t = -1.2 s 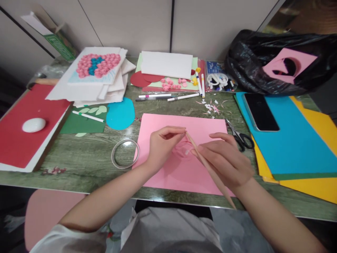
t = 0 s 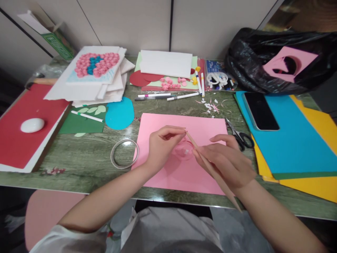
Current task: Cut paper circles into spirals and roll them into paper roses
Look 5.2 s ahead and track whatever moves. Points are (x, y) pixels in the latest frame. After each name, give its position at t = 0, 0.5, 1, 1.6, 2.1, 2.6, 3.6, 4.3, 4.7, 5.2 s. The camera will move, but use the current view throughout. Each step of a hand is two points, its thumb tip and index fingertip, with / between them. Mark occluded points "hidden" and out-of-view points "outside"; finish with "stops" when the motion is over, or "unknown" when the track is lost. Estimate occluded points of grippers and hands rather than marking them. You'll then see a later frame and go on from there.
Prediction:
wooden stick: (211, 167) (214, 166) (212, 164) (209, 165) (212, 164) (217, 161) (211, 166) (213, 164) (210, 167) (208, 172)
right hand: (196, 152)/(199, 158) (198, 149)/(202, 155) (197, 154)/(195, 149) (199, 155)/(192, 151) (196, 148)/(204, 156) (195, 147)/(200, 142) (195, 151)/(202, 157) (197, 150)/(198, 148) (201, 156)/(198, 154) (198, 156)/(200, 163)

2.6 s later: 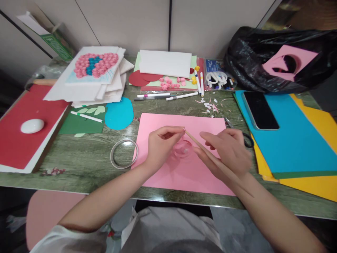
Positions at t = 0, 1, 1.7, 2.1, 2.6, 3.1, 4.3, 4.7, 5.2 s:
wooden stick: (215, 161) (210, 166) (212, 164) (209, 166) (207, 172) (208, 165) (212, 168) (205, 162) (208, 164)
right hand: (194, 146)/(198, 142) (194, 151)/(200, 156) (196, 149)/(197, 148) (200, 156)/(197, 153) (197, 155)/(198, 162) (198, 155)/(193, 149) (195, 151)/(202, 157) (196, 153)/(193, 152) (197, 152)/(195, 154)

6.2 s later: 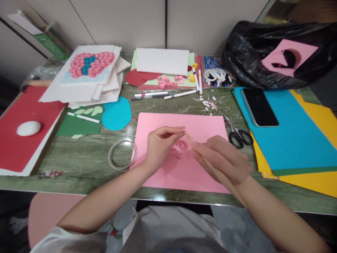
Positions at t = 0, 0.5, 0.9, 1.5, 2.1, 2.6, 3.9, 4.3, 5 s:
wooden stick: (212, 167) (203, 164) (205, 163) (209, 165) (214, 157) (199, 150) (208, 160) (202, 164) (199, 167)
left hand: (184, 134)/(183, 131) (179, 130)/(179, 128) (181, 131)/(181, 129) (183, 132)/(182, 130) (182, 131)/(183, 129) (175, 126)/(174, 124) (181, 132)/(181, 130) (177, 128)/(177, 125) (181, 132)/(180, 130)
right hand: (194, 152)/(192, 149) (194, 155)/(190, 148) (194, 153)/(193, 150) (187, 153)/(208, 161) (191, 145)/(196, 131) (202, 158)/(191, 157) (194, 160)/(192, 160) (199, 161)/(184, 154) (191, 160)/(187, 161)

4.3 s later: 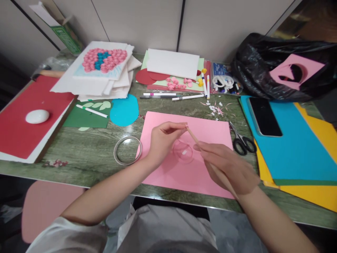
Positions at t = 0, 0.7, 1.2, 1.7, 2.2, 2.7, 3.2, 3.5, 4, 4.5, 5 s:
left hand: (187, 129)/(186, 126) (190, 133)/(190, 131) (190, 132)/(189, 129) (191, 133)/(191, 132) (188, 130)/(188, 129) (189, 131)/(188, 128) (192, 134)/(191, 132) (189, 131)/(188, 129) (190, 133)/(189, 130) stops
right hand: (208, 162)/(195, 154) (200, 160)/(198, 161) (205, 158)/(201, 155) (201, 158)/(196, 157) (205, 160)/(195, 154) (207, 157)/(199, 153) (201, 155)/(203, 160) (202, 156)/(198, 153) (200, 155)/(198, 155) (201, 155)/(197, 152) (201, 153)/(202, 156)

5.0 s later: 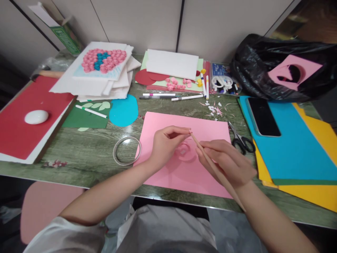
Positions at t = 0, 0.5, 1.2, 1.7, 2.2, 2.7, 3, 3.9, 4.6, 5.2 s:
wooden stick: (215, 169) (217, 171) (223, 164) (219, 167) (218, 168) (219, 171) (220, 172) (223, 170) (223, 172) (225, 173)
left hand: (190, 134)/(189, 132) (192, 135)/(191, 134) (190, 134)/(190, 133) (190, 134)/(189, 132) (192, 135)/(191, 133) (191, 137)/(193, 135) (191, 138)/(193, 137) (191, 136)/(192, 135) (192, 138)/(194, 137) (193, 138)/(195, 138)
right hand: (199, 153)/(201, 156) (200, 152)/(210, 167) (200, 149)/(199, 152) (199, 150)/(196, 149) (199, 150)/(207, 157) (196, 151)/(215, 166) (198, 150)/(217, 166) (199, 148)/(199, 148) (199, 150)/(209, 160) (198, 149)/(214, 162)

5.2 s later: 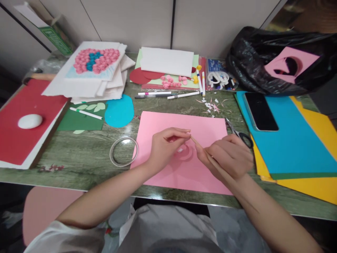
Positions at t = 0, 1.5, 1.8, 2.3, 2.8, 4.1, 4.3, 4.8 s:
wooden stick: (221, 171) (218, 172) (217, 167) (218, 161) (214, 165) (305, 172) hidden hidden
pink paper spiral strip: (183, 150) (183, 150) (183, 149) (181, 148) (182, 148) (192, 143) hidden hidden
left hand: (188, 137)/(190, 136) (188, 136)/(190, 135) (188, 135)/(188, 134) (185, 132)/(185, 131) (186, 133)/(187, 131) (231, 90)/(238, 79) unknown
right hand: (193, 148)/(210, 160) (194, 151)/(210, 163) (194, 148)/(214, 161) (199, 148)/(196, 148) (198, 149)/(201, 150) (238, 133)/(257, 143) unknown

